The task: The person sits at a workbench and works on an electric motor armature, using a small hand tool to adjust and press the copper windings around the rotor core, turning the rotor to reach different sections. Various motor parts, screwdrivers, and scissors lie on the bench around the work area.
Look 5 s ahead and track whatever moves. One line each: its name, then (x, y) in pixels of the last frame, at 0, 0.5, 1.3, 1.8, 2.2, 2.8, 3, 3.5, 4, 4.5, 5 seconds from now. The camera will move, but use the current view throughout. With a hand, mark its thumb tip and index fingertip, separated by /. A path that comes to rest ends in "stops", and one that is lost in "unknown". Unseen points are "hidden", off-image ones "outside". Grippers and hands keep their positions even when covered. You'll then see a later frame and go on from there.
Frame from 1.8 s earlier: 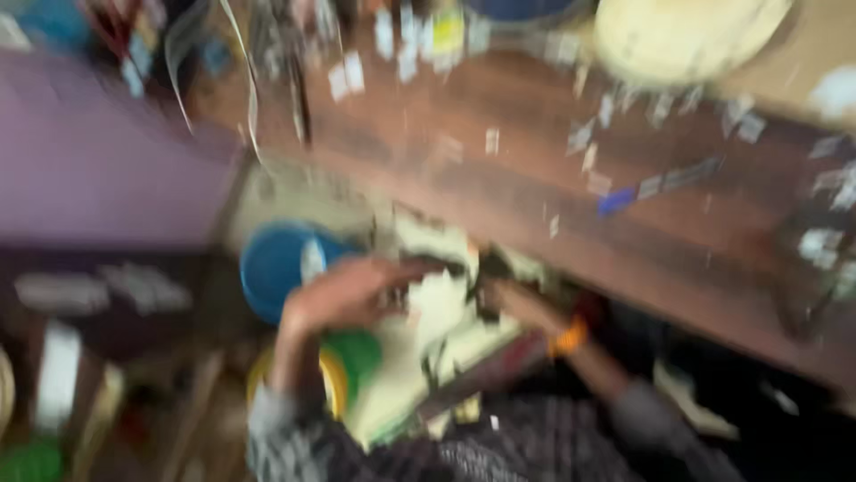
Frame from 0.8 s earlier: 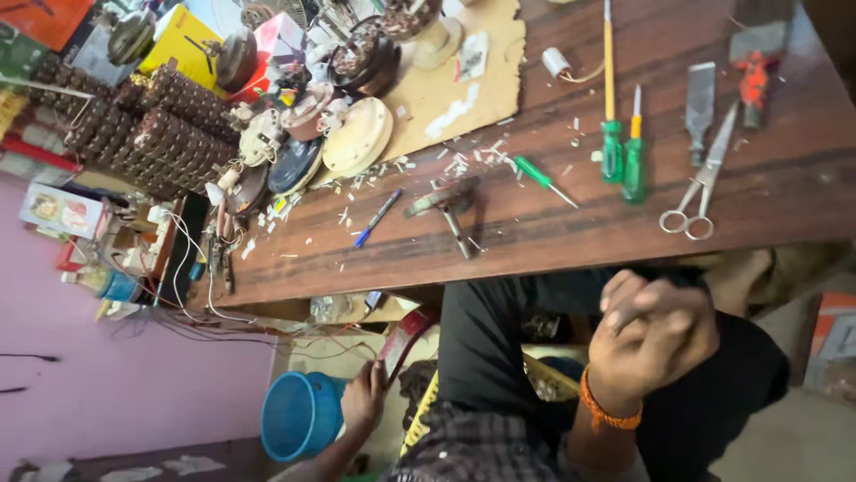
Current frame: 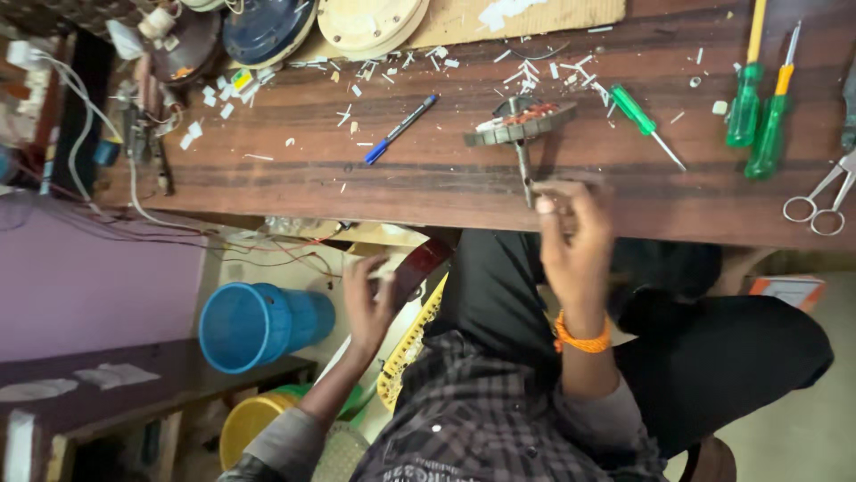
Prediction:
left hand: (392, 269)/(385, 253) (519, 175)/(509, 117) (515, 166)/(516, 121) (516, 163)/(520, 119) (507, 160)/(519, 119) (496, 137)/(504, 93) (533, 119)/(540, 100) (512, 128)/(523, 115) (504, 128)/(515, 116) (517, 161)/(524, 117) (524, 160)/(519, 119)
right hand: (548, 199)/(550, 189) (524, 179)/(534, 158) (567, 165)/(572, 152) (562, 142)/(564, 130) (544, 110)/(548, 99) (539, 87)/(553, 72) (535, 77)/(550, 64) (511, 165)/(529, 156) (517, 191)/(515, 183) (580, 185)/(584, 175) (560, 142)/(565, 136)

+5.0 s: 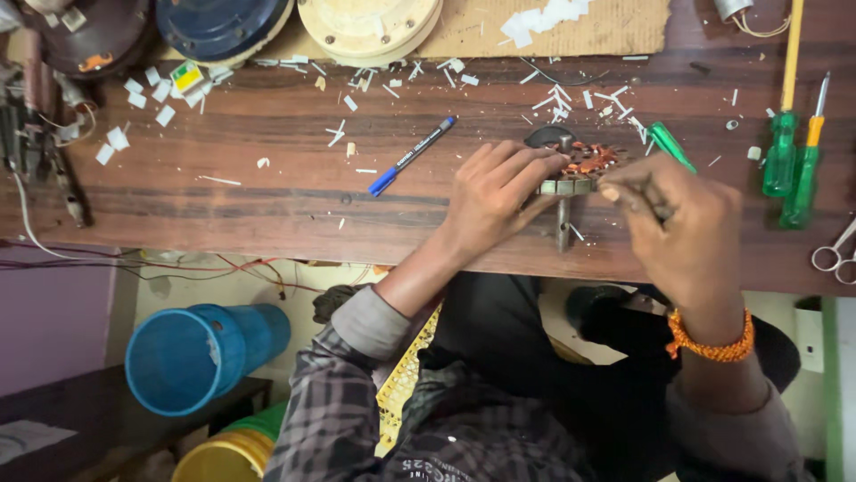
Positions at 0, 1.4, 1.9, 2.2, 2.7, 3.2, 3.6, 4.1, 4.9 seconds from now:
left hand: (557, 196)/(561, 156) (557, 160)/(573, 147) (554, 159)/(567, 145) (564, 223)/(581, 143) (521, 184)/(556, 143) (550, 181)/(551, 147) (547, 186)/(557, 147) (566, 145)/(577, 126) (555, 157)/(563, 139)
right hand: (610, 185)/(616, 179) (581, 206)/(583, 194) (578, 222)/(573, 211) (577, 223)/(575, 217) (574, 214)/(574, 199) (598, 165)/(603, 160) (590, 109)/(597, 106) (574, 100)/(589, 88) (555, 221)/(551, 215)

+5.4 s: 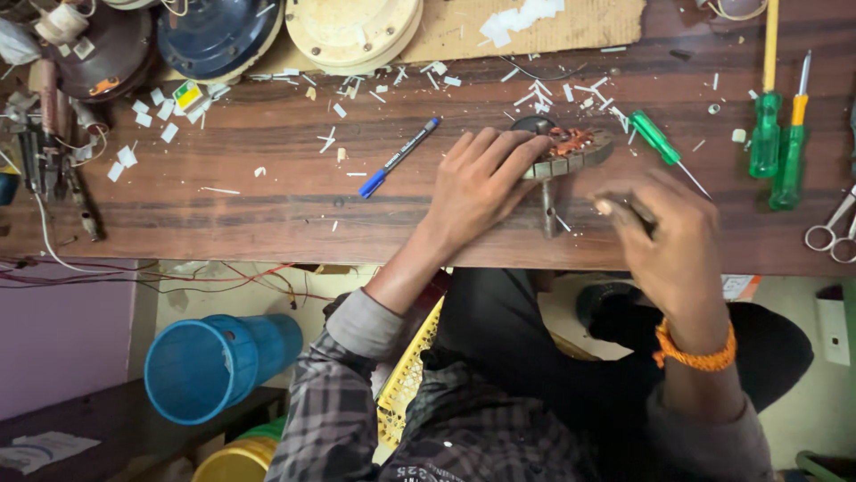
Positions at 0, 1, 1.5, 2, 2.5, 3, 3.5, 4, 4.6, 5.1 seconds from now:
left hand: (537, 180)/(545, 134) (566, 141)/(554, 100) (538, 154)/(552, 143) (549, 193)/(561, 132) (535, 181)/(543, 135) (551, 184)/(536, 138) (539, 145)/(551, 133) (544, 161)/(553, 137) (540, 181)/(554, 136) (543, 190)/(543, 145)
right hand: (602, 201)/(602, 186) (559, 103)/(571, 93) (553, 185)/(561, 174) (577, 220)/(582, 215) (584, 154)/(586, 144) (561, 108)/(572, 99) (550, 156)/(558, 146) (548, 216)/(549, 210) (605, 182)/(616, 177) (606, 163)/(606, 156)

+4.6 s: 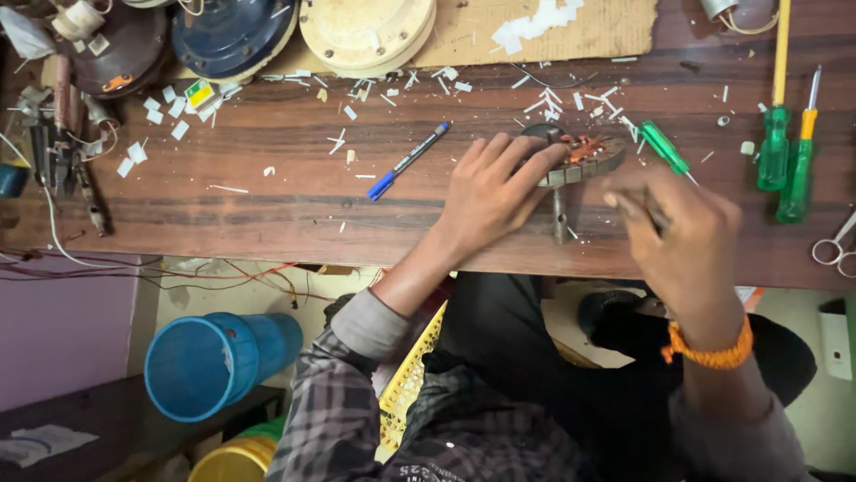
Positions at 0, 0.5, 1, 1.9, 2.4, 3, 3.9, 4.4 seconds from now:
left hand: (546, 187)/(562, 143) (549, 196)/(551, 151) (549, 192)/(554, 151) (552, 152)/(564, 138) (551, 156)/(563, 146) (554, 194)/(565, 139) (559, 190)/(561, 146) (550, 188)/(556, 149)
right hand: (611, 190)/(623, 185) (613, 171)/(614, 164) (581, 124)/(601, 114) (566, 177)/(574, 161) (556, 215)/(561, 207) (630, 217)/(637, 214) (619, 178)/(622, 176) (601, 131)/(609, 123)

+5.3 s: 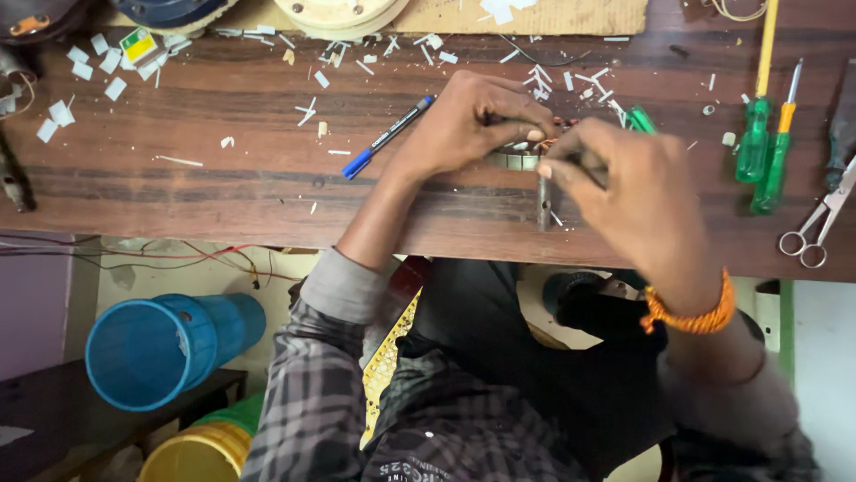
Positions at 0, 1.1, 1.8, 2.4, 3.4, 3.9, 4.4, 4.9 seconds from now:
motor armature with copper windings and shaft: (546, 145) (556, 140) (556, 144) (543, 148) (548, 143) (541, 134) (500, 131) (530, 126)
left hand: (537, 137)/(554, 124) (530, 171)/(546, 123) (542, 177)/(542, 134) (544, 131)/(555, 120) (526, 142)/(538, 122) (518, 159)/(538, 117) (479, 151)/(480, 109) (506, 149)/(508, 108)
right hand: (548, 165)/(560, 153) (608, 189)/(608, 178) (578, 93)/(587, 80) (553, 116)/(560, 102) (538, 218)/(540, 214) (552, 193)/(560, 187) (528, 190)/(524, 173) (532, 190)/(528, 171)

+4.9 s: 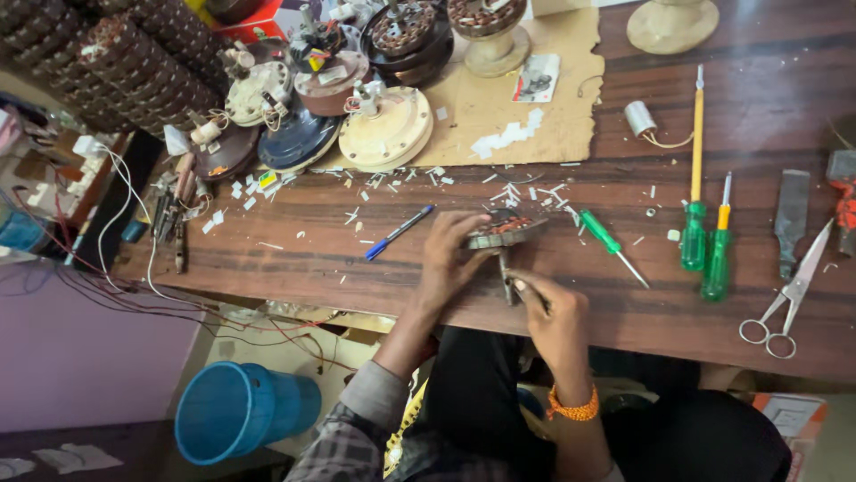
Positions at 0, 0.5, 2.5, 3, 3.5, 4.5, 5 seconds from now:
right hand: (521, 285)/(514, 268) (534, 279)/(535, 270) outside outside outside unknown

